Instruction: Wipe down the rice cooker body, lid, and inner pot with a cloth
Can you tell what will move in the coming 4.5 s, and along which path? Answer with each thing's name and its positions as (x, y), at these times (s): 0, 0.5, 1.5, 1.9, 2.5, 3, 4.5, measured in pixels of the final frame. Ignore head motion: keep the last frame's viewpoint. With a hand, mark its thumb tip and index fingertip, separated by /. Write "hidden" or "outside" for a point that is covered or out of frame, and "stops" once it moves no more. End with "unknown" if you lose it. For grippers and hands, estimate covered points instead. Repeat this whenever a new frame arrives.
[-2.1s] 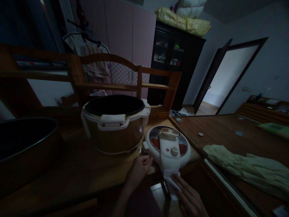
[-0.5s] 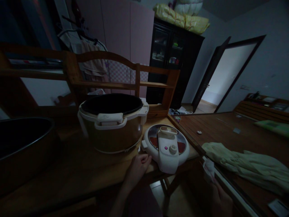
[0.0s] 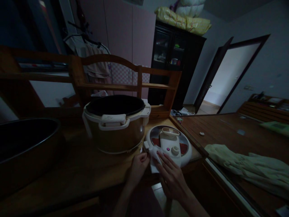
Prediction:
white wiping cloth: (155, 157) (148, 152) (156, 168) (163, 175) (157, 157) (156, 167) (185, 159)
right hand: (163, 175)/(153, 160) (152, 170)/(148, 159) (163, 184)/(155, 175) (177, 191)/(164, 178) (164, 174)/(156, 160) (165, 182)/(157, 173) (186, 177)/(185, 163)

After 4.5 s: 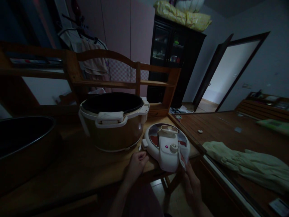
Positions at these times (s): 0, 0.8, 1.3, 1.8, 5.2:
white wiping cloth: (183, 157) (180, 176) (203, 177) (192, 146) hidden
right hand: (184, 173)/(183, 160) (178, 194)/(178, 178) (211, 189)/(205, 186) (194, 157)/(188, 152) unknown

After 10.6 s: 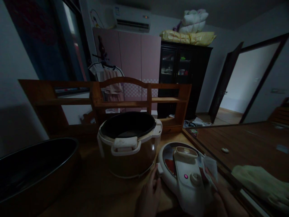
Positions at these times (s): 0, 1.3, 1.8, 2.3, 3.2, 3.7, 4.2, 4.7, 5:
white wiping cloth: (211, 169) (166, 165) (163, 179) (173, 192) (178, 177) (184, 199) (203, 208) (190, 202) (184, 194)
right hand: (215, 196)/(207, 175) (173, 182)/(166, 167) (173, 202)/(163, 184) (186, 215)/(172, 193) (187, 200)/(176, 176) outside/(183, 198) outside/(205, 216) outside/(192, 207) outside/(184, 201)

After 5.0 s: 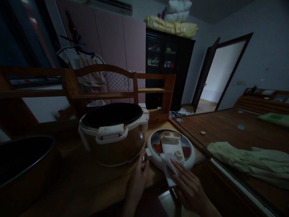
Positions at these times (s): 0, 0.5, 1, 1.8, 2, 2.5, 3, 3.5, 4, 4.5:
white wiping cloth: (168, 168) (163, 167) (173, 178) (180, 172) (179, 171) (167, 168) (182, 178) (193, 163) (199, 157) (198, 165)
right hand: (180, 187)/(169, 173) (173, 186)/(162, 171) (183, 197)/(172, 181) (189, 192)/(181, 177) (187, 190)/(180, 175) (178, 187)/(168, 172) (192, 200)/(184, 182) (193, 184)/(192, 170) (199, 170)/(195, 162) (197, 181)/(193, 170)

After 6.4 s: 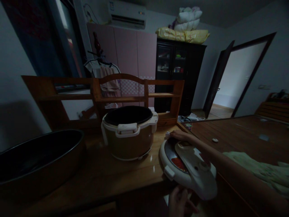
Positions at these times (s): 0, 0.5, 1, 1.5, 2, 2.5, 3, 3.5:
white wiping cloth: hidden (157, 147) (160, 154) (165, 164) (170, 170) (187, 181) (214, 189) (203, 147)
left hand: (185, 189)/(188, 187) (191, 200)/(189, 187) (189, 196)/(187, 187) (183, 188)/(187, 186) (180, 185)/(186, 187) (182, 185)/(193, 194) (181, 185)/(190, 189) (182, 186)/(190, 190)

